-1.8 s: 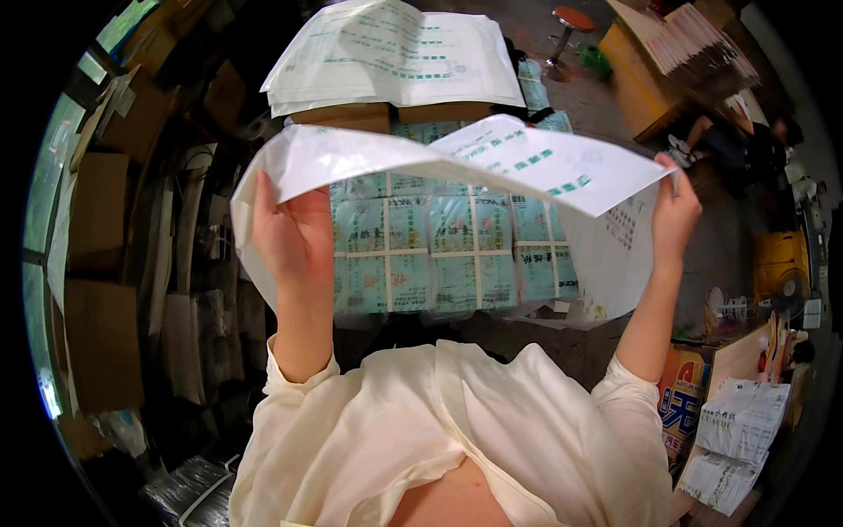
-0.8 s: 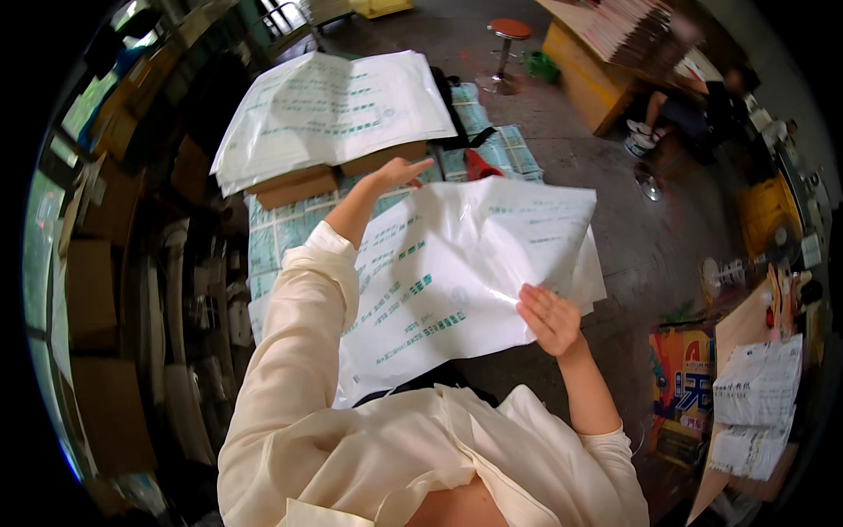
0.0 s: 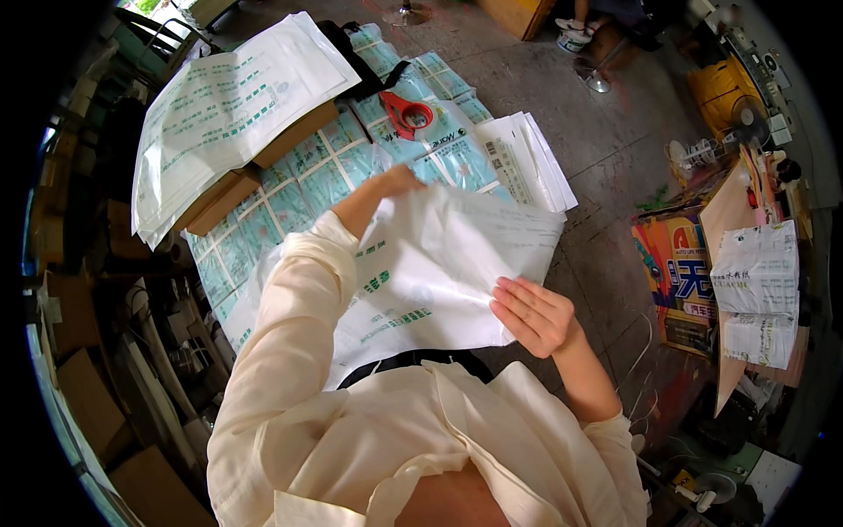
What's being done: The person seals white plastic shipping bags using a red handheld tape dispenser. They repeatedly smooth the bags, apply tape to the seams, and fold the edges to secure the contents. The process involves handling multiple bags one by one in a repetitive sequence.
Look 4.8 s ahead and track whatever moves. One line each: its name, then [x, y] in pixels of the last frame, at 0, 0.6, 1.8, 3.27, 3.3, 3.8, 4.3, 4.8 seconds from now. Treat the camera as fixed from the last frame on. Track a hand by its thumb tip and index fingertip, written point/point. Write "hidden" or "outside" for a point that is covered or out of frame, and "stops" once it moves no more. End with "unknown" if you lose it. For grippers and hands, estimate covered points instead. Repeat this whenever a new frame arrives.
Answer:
taped pair of white printed plastic bags: [428, 270] [359, 208] [262, 315] [290, 246] [288, 246] [312, 262] [317, 263] [329, 266]
left hand: [432, 190]/[420, 186] outside [271, 306]/[251, 274] [208, 298]/[190, 265] [205, 302]/[189, 272] [244, 330]/[240, 319] [246, 329]/[246, 322] [268, 350]/[265, 343]
right hand: [511, 309]/[498, 298] [585, 266]/[591, 236] [228, 184]/[245, 164] [468, 178]/[481, 129] [462, 199]/[474, 148] [410, 253]/[440, 215] [424, 262]/[438, 245] [446, 224]/[452, 208]

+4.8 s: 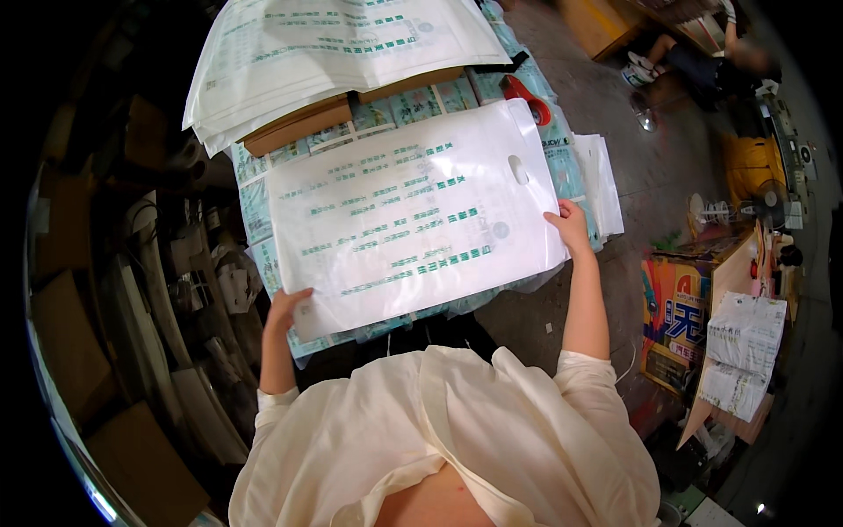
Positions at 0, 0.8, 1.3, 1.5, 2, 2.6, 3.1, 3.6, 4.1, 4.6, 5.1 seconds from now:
taped pair of white printed plastic bags: [415, 221] [364, 214] [360, 234] [364, 231] [601, 179] [567, 189] [592, 164] stops
white plastic bag with green print: [340, 46] [340, 46] [340, 46] [340, 46] [340, 46] [340, 46] [340, 46] [229, 43] [202, 134] [344, 244] [313, 261]
left hand: [309, 291]/[304, 282] [303, 267]/[322, 262] [329, 288]/[316, 273] [333, 293]/[316, 275] [586, 226]/[580, 204] [567, 204]/[554, 190] [398, 218]/[385, 210] [285, 266]/[284, 259] [224, 229]/[252, 206] [255, 310]/[254, 305] [220, 299]/[198, 310]
right hand: [538, 218]/[543, 204] [355, 297]/[342, 279] [421, 252]/[434, 237] [423, 254]/[429, 239] [640, 221]/[645, 213] [594, 212]/[605, 198] [471, 77]/[469, 67] [311, 79]/[300, 72] [354, 185]/[340, 182] [399, 315]/[386, 292] [401, 285]/[388, 258]

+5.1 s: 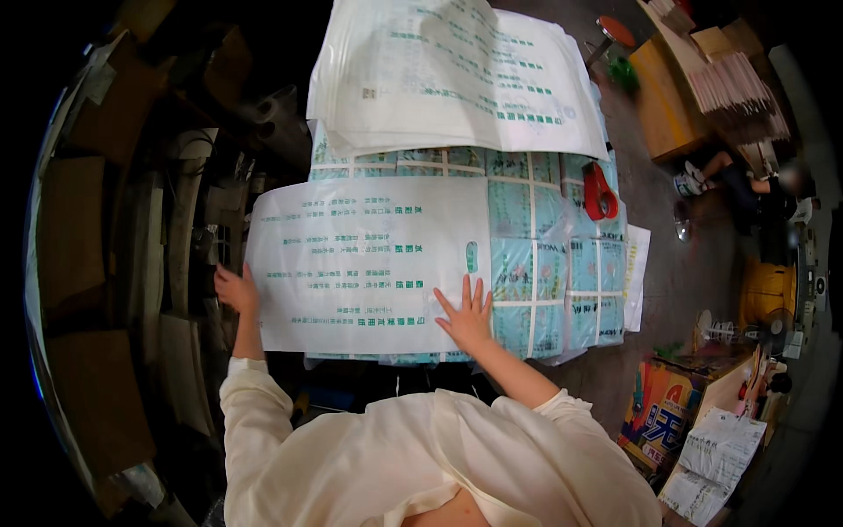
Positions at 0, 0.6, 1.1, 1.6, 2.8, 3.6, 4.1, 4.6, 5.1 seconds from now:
white plastic bag with green print: [369, 267] [384, 256] [377, 254] [377, 254] [392, 256] [375, 255] stops
white plastic bag with green print: [448, 79] [448, 79] [435, 69] [437, 51] [570, 264] [534, 290] [562, 273] [548, 261] [545, 257]
left hand: [244, 265]/[217, 265] [395, 286]/[379, 256] unknown
right hand: [437, 320]/[435, 291] [428, 134]/[422, 114] [396, 128]/[371, 108] [423, 45]/[428, 59] [489, 337]/[473, 323] [623, 308]/[635, 315] [662, 308]/[662, 308] [655, 267]/[657, 267] [524, 318]/[532, 290]

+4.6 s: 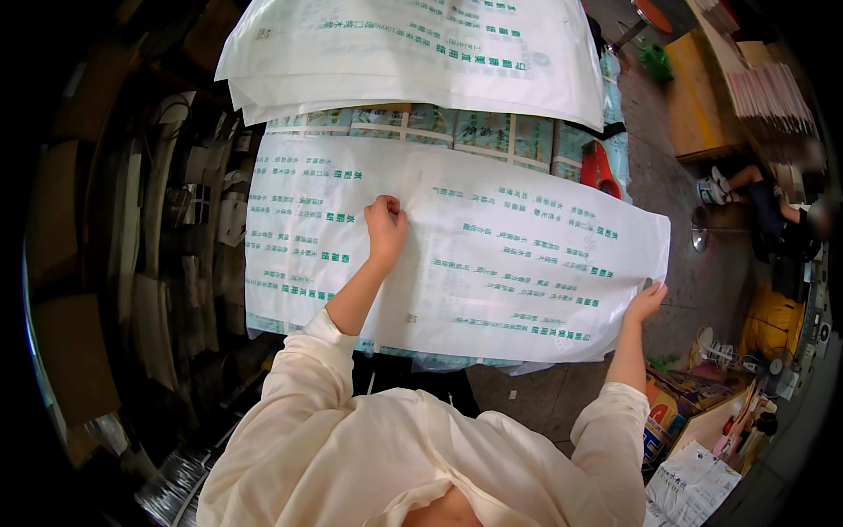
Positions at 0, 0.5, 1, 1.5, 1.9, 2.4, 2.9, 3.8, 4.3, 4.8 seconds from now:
red tape dispenser: [598, 169] [598, 169] [598, 169] [598, 169] [596, 164] [663, 159] [545, 272] [468, 270] [402, 184] [407, 180]
left hand: [400, 213]/[396, 205] [398, 205]/[395, 176] [422, 226]/[423, 189] [418, 226]/[423, 194] [425, 240]/[425, 194] unknown
right hand: [658, 282]/[661, 281] [483, 318]/[496, 287] unknown

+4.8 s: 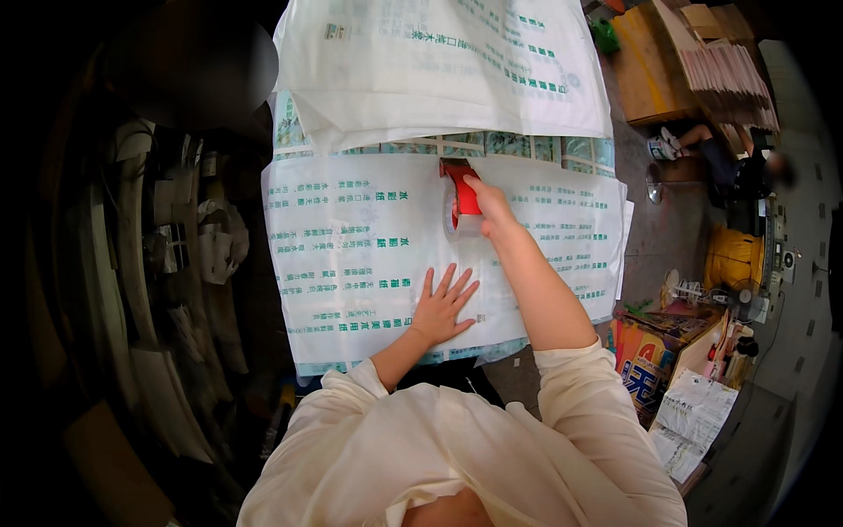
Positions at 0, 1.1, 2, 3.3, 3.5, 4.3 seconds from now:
red tape dispenser: [461, 194] [464, 197] [464, 203] [467, 209] [466, 223] [470, 393]
left hand: [473, 321]/[477, 281] [431, 259]/[429, 242] [428, 153]/[424, 151] [445, 169]/[438, 168] [444, 170]/[434, 167] [439, 162]/[428, 155]
right hand: [465, 175]/[456, 185] [468, 183]/[458, 198] [466, 199]/[454, 212] [471, 209]/[457, 218] [469, 225]/[454, 235] [469, 408]/[458, 411]

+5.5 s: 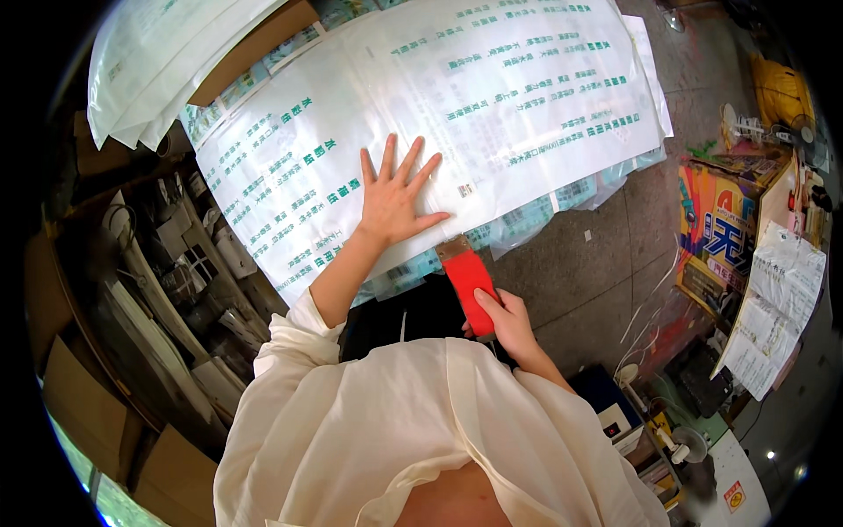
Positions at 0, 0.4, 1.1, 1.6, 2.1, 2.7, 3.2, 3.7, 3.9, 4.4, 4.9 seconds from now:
white plastic bag with green print: [520, 99] [519, 103] [509, 97] [508, 97] [513, 101] [519, 106] [517, 96] [542, 79] stops
red tape dispenser: [470, 287] [471, 285] [470, 293] [472, 292] [472, 294] [464, 269] [562, 316] [622, 263] [639, 170] outside outside
right hand: [479, 290]/[471, 303] [479, 293]/[473, 306] [480, 300]/[477, 315] [480, 297]/[478, 311] [479, 297]/[477, 314] [466, 259]/[467, 278] [560, 314]/[565, 322] [609, 272]/[613, 273] [617, 189]/[634, 185] outside [554, 58]/[546, 21]

